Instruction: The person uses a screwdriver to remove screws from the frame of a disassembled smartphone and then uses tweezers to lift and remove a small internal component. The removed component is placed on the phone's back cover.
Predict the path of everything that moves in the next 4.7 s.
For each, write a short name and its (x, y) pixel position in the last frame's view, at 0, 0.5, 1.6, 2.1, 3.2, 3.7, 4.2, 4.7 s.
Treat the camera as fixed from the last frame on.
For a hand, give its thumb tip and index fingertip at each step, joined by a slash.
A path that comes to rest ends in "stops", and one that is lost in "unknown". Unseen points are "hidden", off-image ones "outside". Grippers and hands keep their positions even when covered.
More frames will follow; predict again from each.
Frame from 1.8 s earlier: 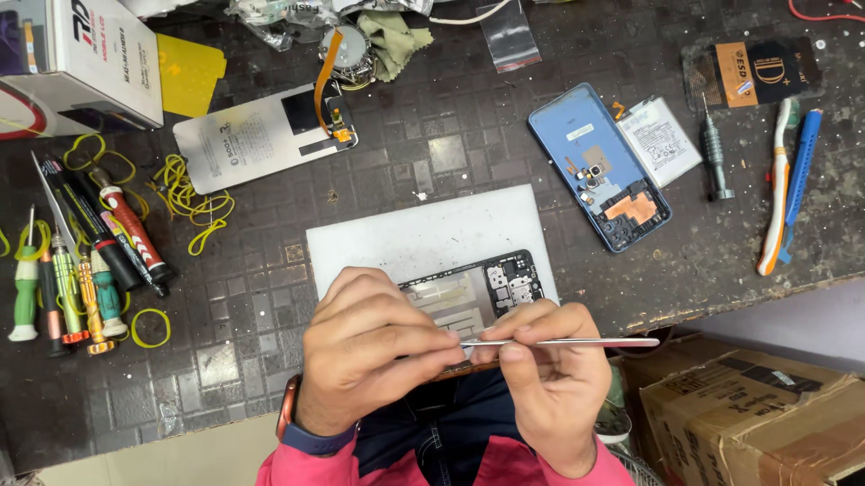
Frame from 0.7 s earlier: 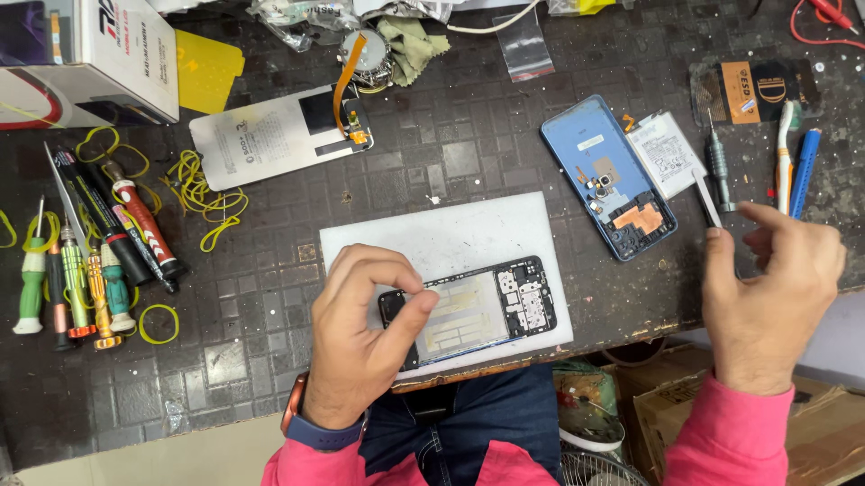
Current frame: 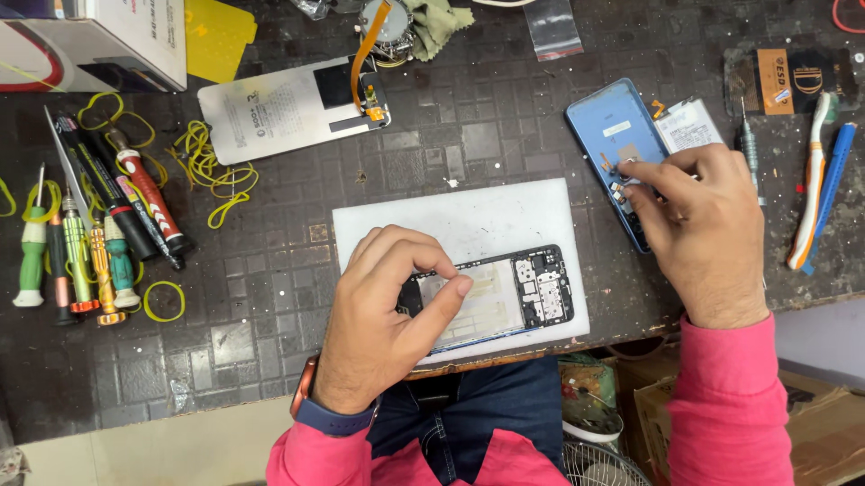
tiny phone component: hidden (624, 190) (755, 210) (635, 301) (539, 312) (534, 314) (533, 317) (621, 288)
right hand: (632, 196)/(632, 181) (628, 194)/(637, 181) (762, 220)/(758, 219) (634, 302)/(647, 289) (541, 323)/(547, 306) (538, 323)/(545, 309) (534, 325)/(539, 311) (620, 296)/(630, 297)

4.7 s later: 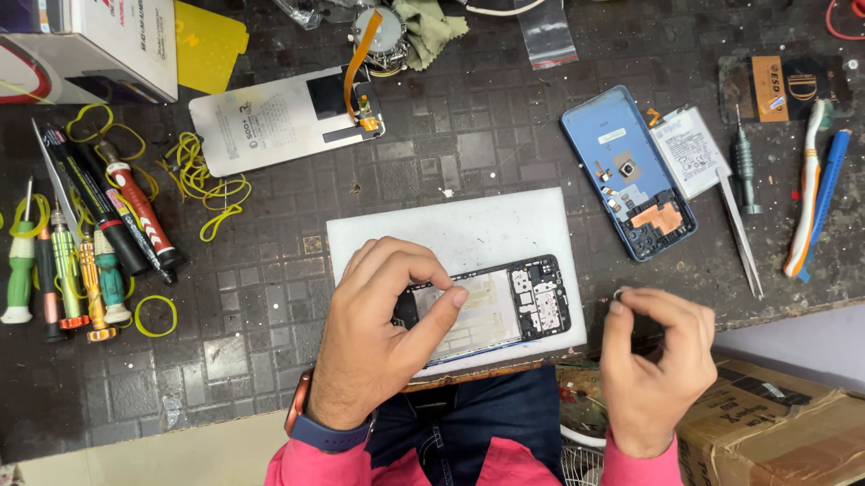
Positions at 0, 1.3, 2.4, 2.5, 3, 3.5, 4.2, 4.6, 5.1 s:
tiny phone component: (618, 294) (608, 291) (603, 292) (605, 294) (680, 197) hidden hidden hidden hidden
right hand: (617, 303)/(627, 304) (616, 300)/(625, 298) (604, 297)/(618, 298) (607, 298)/(620, 302) (687, 212)/(694, 210) (681, 227)/(655, 211) (674, 224)/(651, 222) (667, 226)/(647, 225) (669, 235)/(636, 230)

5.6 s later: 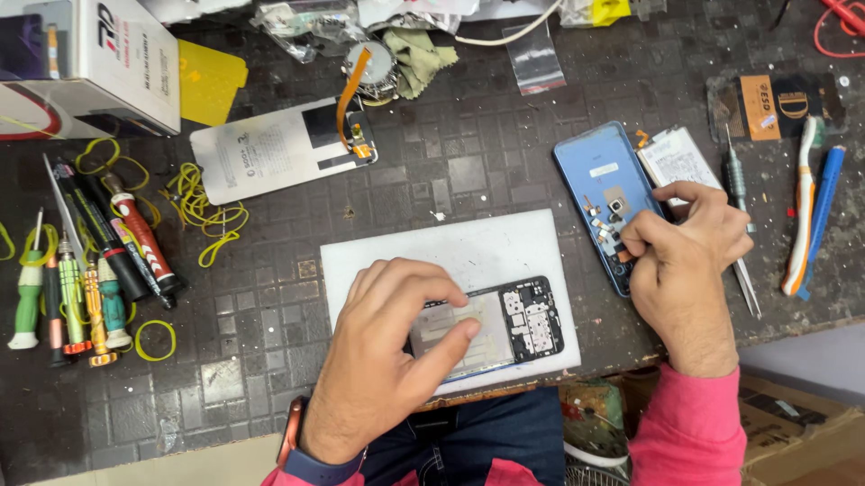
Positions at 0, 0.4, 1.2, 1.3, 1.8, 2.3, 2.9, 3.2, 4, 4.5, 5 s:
left hand: (471, 324)/(454, 297) (559, 272)/(575, 226) (543, 246)/(586, 216) (542, 247)/(587, 217) (541, 242)/(582, 217) (541, 243)/(582, 219) (542, 247)/(586, 223) (542, 244)/(590, 224) (579, 255)/(591, 258) (545, 205)/(558, 218) (537, 199)/(555, 214)
right hand: (650, 248)/(627, 251) (650, 242)/(619, 239) (639, 248)/(615, 244) (640, 248)/(616, 245) (633, 246)/(615, 251) (634, 248)/(615, 254) (639, 249)/(617, 251) (653, 247)/(629, 249) (707, 255)/(681, 249) (766, 237)/(759, 231) (767, 240)/(760, 235)

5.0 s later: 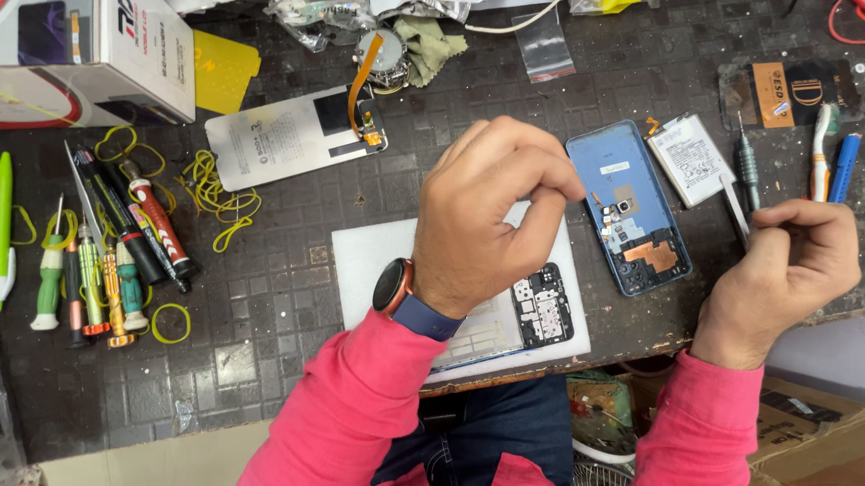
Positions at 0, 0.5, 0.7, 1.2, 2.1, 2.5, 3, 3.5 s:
left hand: (546, 179)/(564, 192) (523, 164)/(540, 182) (510, 158)/(528, 172) (514, 159)/(529, 174) (519, 163)/(536, 175) stops
right hand: (776, 230)/(768, 224) (773, 231)/(762, 225) (753, 234)/(744, 220) (595, 207)/(600, 206) (621, 195)/(626, 201) (607, 208)/(605, 201) (617, 200)/(620, 210) (608, 209)/(609, 217)

